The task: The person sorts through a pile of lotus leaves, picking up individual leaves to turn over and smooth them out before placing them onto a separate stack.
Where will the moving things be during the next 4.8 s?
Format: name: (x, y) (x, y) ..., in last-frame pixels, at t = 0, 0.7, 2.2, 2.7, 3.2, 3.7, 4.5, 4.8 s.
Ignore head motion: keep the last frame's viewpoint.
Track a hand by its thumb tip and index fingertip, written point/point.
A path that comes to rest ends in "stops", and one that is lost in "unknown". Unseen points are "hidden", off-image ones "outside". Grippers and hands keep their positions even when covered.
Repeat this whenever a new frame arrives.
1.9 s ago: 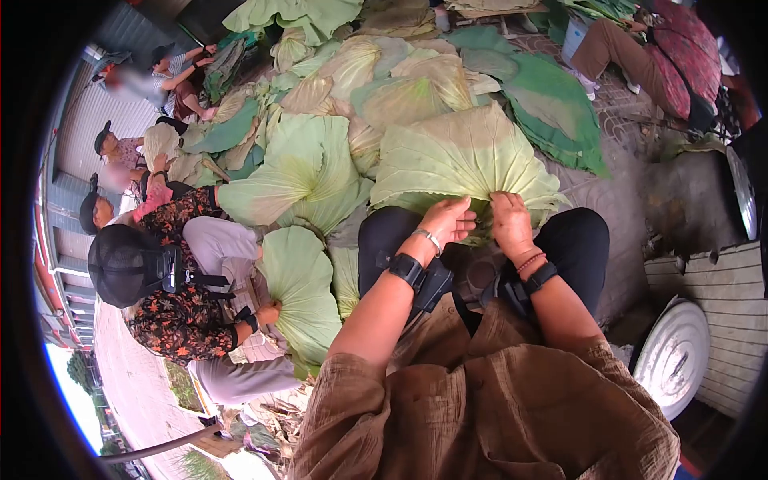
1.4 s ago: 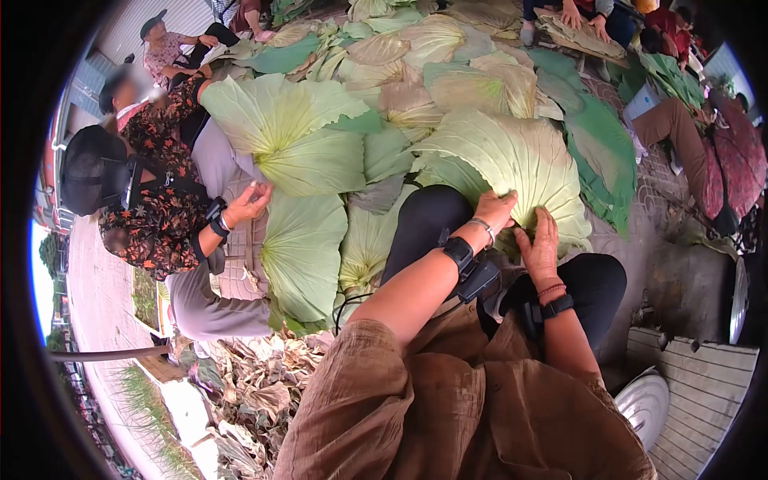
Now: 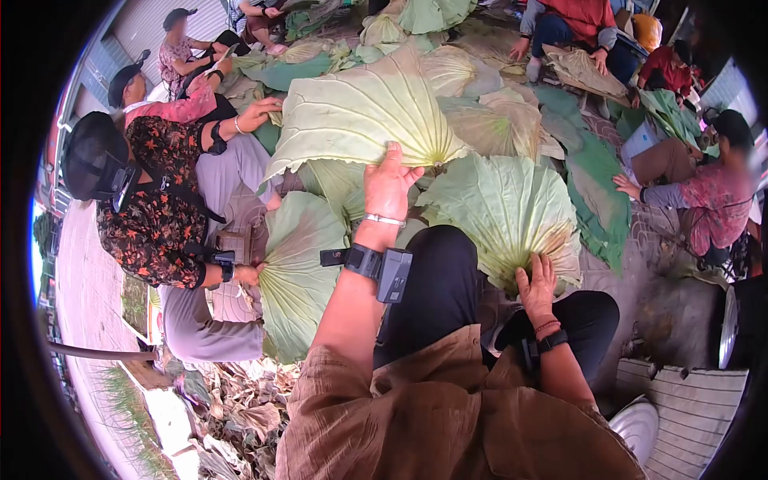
pale lotus leaf with brown patch: (366, 120) (464, 110) (514, 203) (504, 209) (504, 209) (504, 209) (504, 209) hidden
pale green lotus leaf: (386, 273) (386, 273) (386, 273) (386, 273) (385, 265) (381, 244) (540, 188) (516, 213)
left hand: (396, 141)/(404, 143) (465, 141)/(484, 136) (527, 261)/(512, 279) (381, 234)/(377, 230) (376, 298)/(361, 285) (352, 268)/(348, 264) (522, 240)/(527, 222) (512, 257)/(519, 241)

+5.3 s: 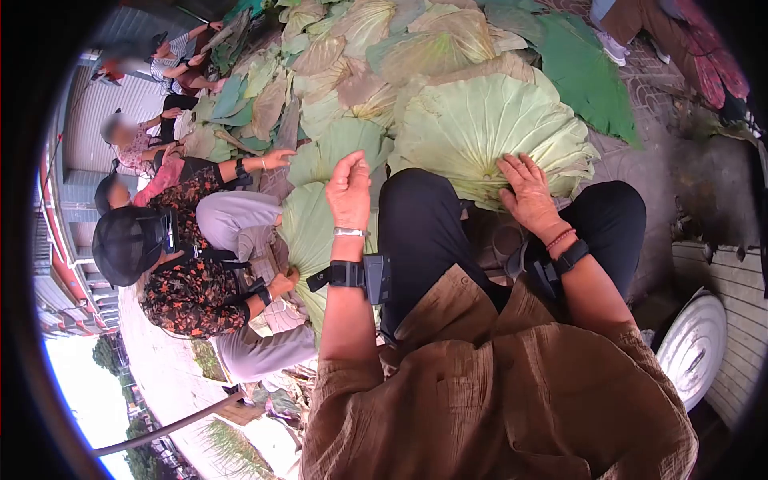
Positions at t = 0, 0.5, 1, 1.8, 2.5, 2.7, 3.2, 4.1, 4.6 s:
pale green lotus leaf: hidden (386, 237) (367, 218) (438, 19) (494, 118) (493, 122) stops
dry brown lotus leaf: (360, 185) (360, 185) (360, 185) (360, 185) (360, 185) (360, 185) (360, 185) (360, 185) (352, 160)
left hand: (369, 170)/(367, 160) (382, 275)/(369, 266) (338, 273)/(335, 269) (460, 125)/(455, 97) (518, 180)/(520, 159) (464, 158)/(465, 141) (374, 263)/(372, 259) (397, 222)/(386, 210) (378, 183)/(365, 178)
right hand: (504, 194)/(500, 163) (506, 196)/(500, 167) (505, 200)/(500, 170) (505, 196)/(505, 165) (527, 166)/(530, 149) (514, 174)/(520, 158) (508, 174)/(513, 155) stops

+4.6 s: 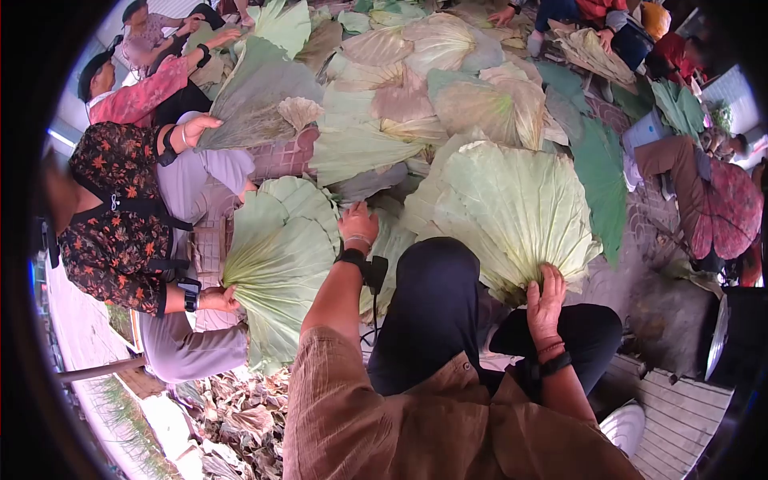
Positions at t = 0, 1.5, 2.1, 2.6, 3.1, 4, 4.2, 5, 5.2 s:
dry brown lotus leaf: (370, 184) (527, 187) (586, 162) (530, 191) (528, 202) (532, 213) (525, 212) stops
left hand: (377, 216)/(364, 203) (523, 182)/(522, 158) (628, 154)/(630, 126) (498, 171)/(498, 148) (463, 195)/(470, 177) (446, 180)/(437, 160) (376, 200)/(371, 189) (341, 331)/(328, 320) (317, 324)/(313, 323)
right hand: (533, 283)/(545, 266) (540, 289)/(554, 274) (565, 283)/(580, 278) (577, 288)/(598, 267) (572, 295)/(590, 274) (538, 298)/(552, 273) (536, 297)/(549, 273) (532, 302)/(544, 280) (533, 306)/(544, 285)

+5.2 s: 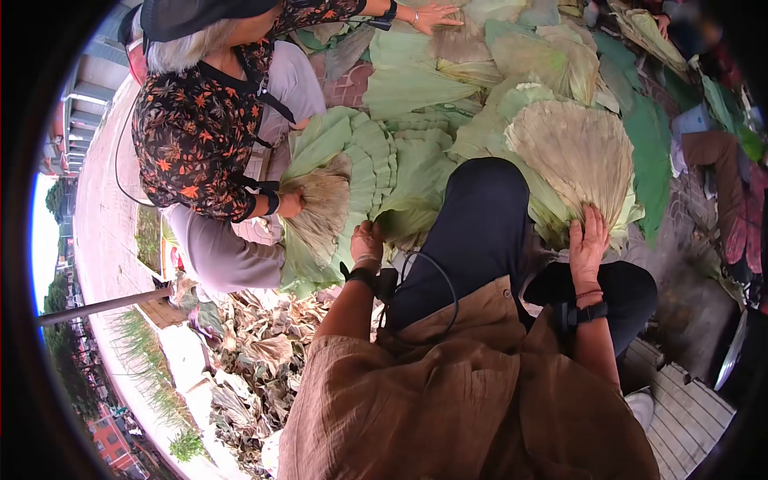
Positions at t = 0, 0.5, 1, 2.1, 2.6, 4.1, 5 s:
light green lotus leaf: (414, 180) (361, 167) outside (552, 143) (555, 140) (557, 150) (557, 150)
large pale green lotus leaf: hidden (414, 202) hidden hidden hidden (431, 177) (432, 176)
left hand: (376, 225)/(373, 225) (322, 164)/(320, 174) (579, 84)/(550, 70) (593, 211)/(602, 197) (575, 190)/(586, 177) (402, 223)/(408, 226) (400, 221)/(401, 227)

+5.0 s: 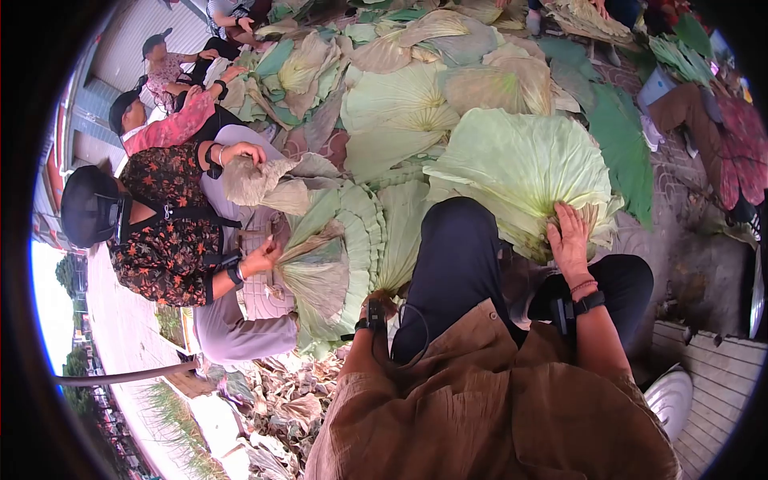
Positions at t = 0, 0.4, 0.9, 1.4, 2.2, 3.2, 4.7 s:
large pale green lotus leaf: (402, 234) (390, 231) (346, 134) (530, 80) (557, 182) (540, 174) (540, 174)
light green lotus leaf: hidden hidden hidden hidden hidden (391, 233) (322, 164)
left hand: (380, 287)/(382, 293) (358, 279)/(361, 283) (326, 195)/(344, 186) (519, 163)/(527, 171) (554, 226)/(553, 233) (382, 298)/(373, 292) (276, 208)/(276, 204)
right hand: (551, 227)/(558, 205) (551, 229)/(560, 206) (552, 230)/(562, 207) (565, 228)/(574, 209) (590, 232)/(594, 222) (553, 237)/(560, 218) (552, 237)/(561, 217)

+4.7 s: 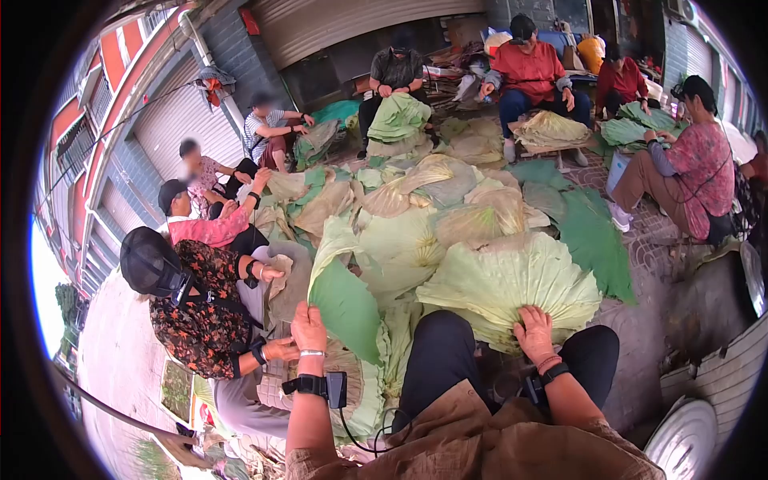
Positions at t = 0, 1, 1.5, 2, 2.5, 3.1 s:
light green lotus leaf: (342, 288) (513, 281) stops
left hand: (314, 308)/(314, 306) (503, 324)/(508, 306) (505, 325)/(510, 310) (388, 375)/(383, 374) (401, 394)/(399, 398) (402, 393)/(399, 392)

